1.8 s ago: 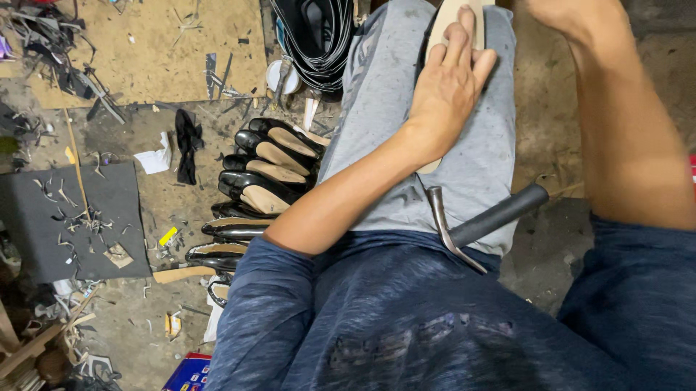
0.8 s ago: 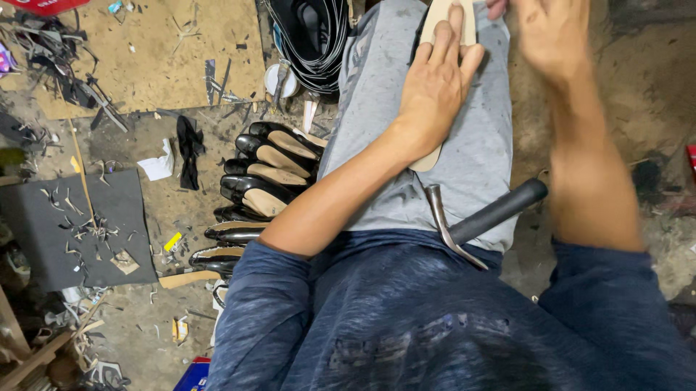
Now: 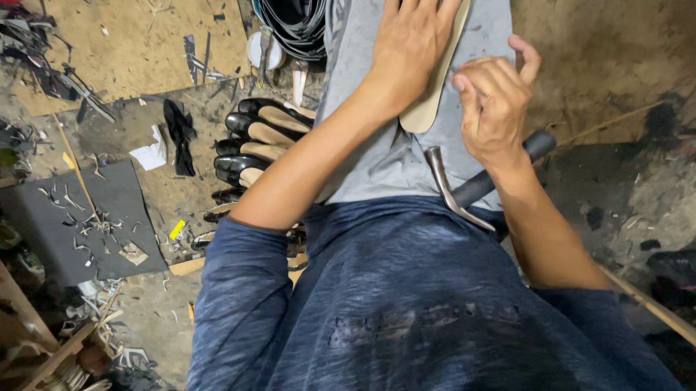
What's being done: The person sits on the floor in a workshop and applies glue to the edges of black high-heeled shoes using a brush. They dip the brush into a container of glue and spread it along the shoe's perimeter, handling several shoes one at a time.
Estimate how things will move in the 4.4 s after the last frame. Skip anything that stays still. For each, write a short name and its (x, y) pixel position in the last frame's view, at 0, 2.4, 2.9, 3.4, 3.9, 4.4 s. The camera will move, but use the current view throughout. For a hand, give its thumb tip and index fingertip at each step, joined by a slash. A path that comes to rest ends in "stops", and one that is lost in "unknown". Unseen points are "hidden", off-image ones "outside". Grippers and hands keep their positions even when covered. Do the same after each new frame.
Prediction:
beige shoe sole: (437, 60) (487, 58) (500, 41) (501, 51) stops
thin silver pen: hidden (492, 76) (509, 73) (512, 82) stops
right hand: (464, 76)/(458, 85) (472, 93)/(500, 54) (491, 87)/(527, 53) (493, 88)/(529, 53) (498, 87)/(532, 53) (499, 86)/(532, 55)

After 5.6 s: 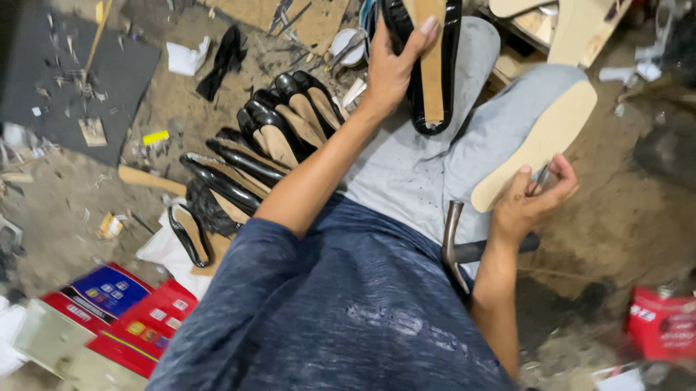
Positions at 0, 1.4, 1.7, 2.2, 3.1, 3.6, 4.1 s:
beige shoe sole: (541, 144) (550, 139) (549, 139) (544, 142) (539, 145) (565, 58) (562, 35)
black shoe with unfinished bottom: (428, 54) (228, 244) (239, 247) (255, 256) hidden hidden hidden
thin silver pen: (541, 178) (562, 166) (560, 165) (551, 171) (542, 185) hidden hidden
left hand: (426, 27)/(418, 5) (216, 219)/(201, 235) (221, 232)/(228, 238) (240, 240)/(248, 246) (429, 130)/(418, 76) (431, 107)/(427, 48) (431, 107)/(427, 49)
right hand: (526, 170)/(557, 158) (545, 168)/(571, 154) (542, 167)/(570, 153) (533, 170)/(564, 157) (525, 173)/(563, 167) (578, 80)/(577, 71) (531, 33)/(583, 26)

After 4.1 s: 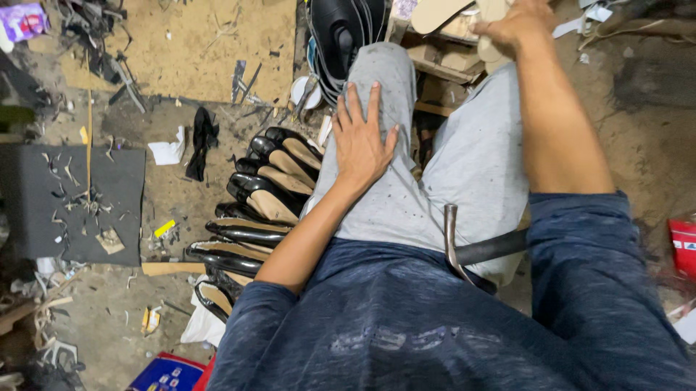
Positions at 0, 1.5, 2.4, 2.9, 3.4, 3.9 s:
beige shoe sole: (495, 22) (445, 64) (396, 153) (392, 141) (440, 201) (378, 134)
stack of beige soles: (437, 13) (448, 84) (393, 155) (391, 145) (441, 204) (378, 138)
left hand: (394, 131)/(371, 84) (408, 84)/(422, 56) (377, 118)/(407, 100) (407, 134)/(426, 138) (421, 229)/(429, 217) (412, 172)/(426, 162)
right hand: (465, 30)/(512, 6) (448, 97)/(462, 68) (432, 191)/(422, 186) (425, 186)/(416, 181) (453, 185)/(488, 139) (434, 188)/(434, 172)

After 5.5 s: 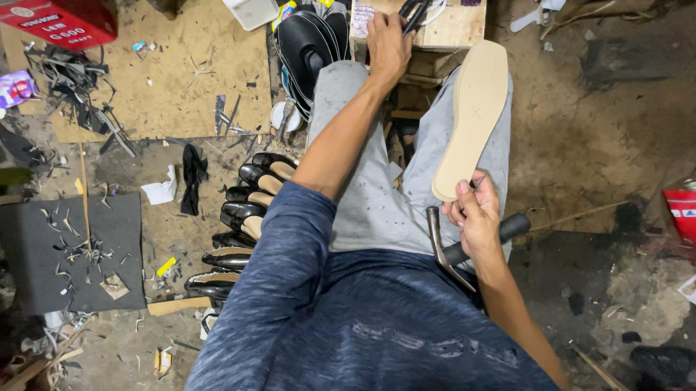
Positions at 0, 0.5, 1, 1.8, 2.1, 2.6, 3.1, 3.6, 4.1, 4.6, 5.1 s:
beige shoe sole: (474, 117) (446, 104) (418, 28) (412, 2) stops
stack of beige soles: (472, 122) (445, 109) (416, 33) (411, 5) stops
thin silver pen: hidden hidden (435, 50) (431, 52) (404, 50) hidden hidden hidden hidden hidden hidden
black metal pincers: (413, 13) (389, 10) (386, 16) stops
left hand: (417, 24)/(405, 9) (397, 19)/(385, 0) (383, 48)/(380, 25) (379, 84)/(383, 66) (380, 84)/(385, 68) (382, 84)/(387, 68) (376, 93)/(380, 75) (369, 130)/(362, 94) (373, 129)/(367, 94) (375, 145)/(365, 109) (362, 181)/(336, 151)
right hand: (464, 183)/(458, 176) (446, 156)/(440, 155) (414, 44)/(413, 50) (426, 19)/(414, 18) (414, 6)/(399, 28) outside outside (404, 2)/outside (399, 16)/(395, 10) (390, 24)/(388, 21) (379, 31)/(376, 29)

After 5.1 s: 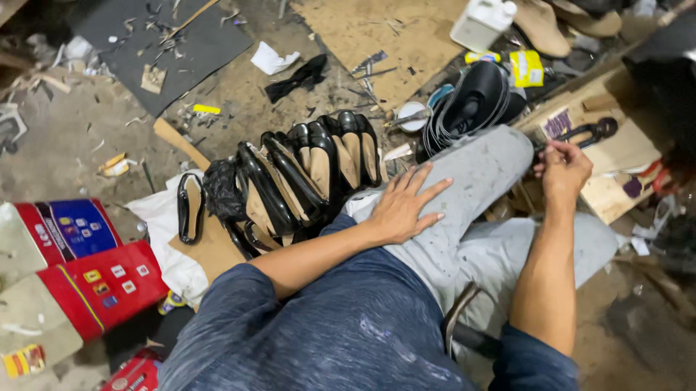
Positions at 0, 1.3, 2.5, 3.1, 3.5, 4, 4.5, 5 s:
glossy black high-heeled shoe: (266, 187) (266, 180) (259, 174) stops
glossy black high-heeled shoe: (296, 174) (296, 174) (296, 169) (300, 169) (304, 169) stops
left hand: (440, 217)/(450, 179) (282, 167)/(247, 144) (287, 174)/(254, 160) (286, 172)/(260, 164) stops
right hand: (550, 140)/(548, 137) (341, 165)/(340, 133) (304, 194)/(303, 152) (307, 199)/(309, 156) (312, 198)/(314, 154) (317, 197)/(320, 154) stops

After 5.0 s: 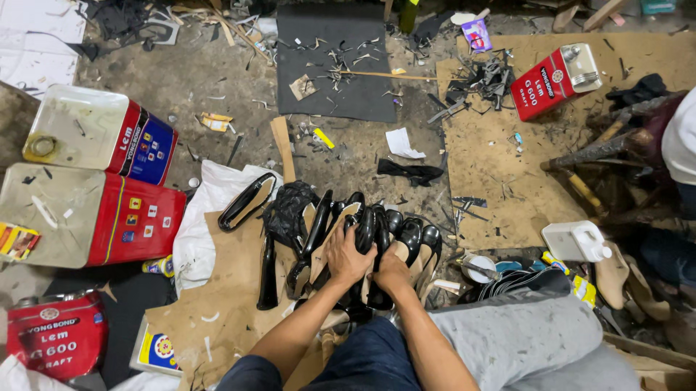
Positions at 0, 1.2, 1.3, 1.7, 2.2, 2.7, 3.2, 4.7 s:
right hand: (368, 277)/(398, 244) (367, 276)/(397, 241) (367, 276)/(396, 241) (367, 276)/(394, 243) (365, 277)/(387, 250) (369, 270)/(390, 241) (493, 375)/(501, 375) (381, 252)/(392, 229)

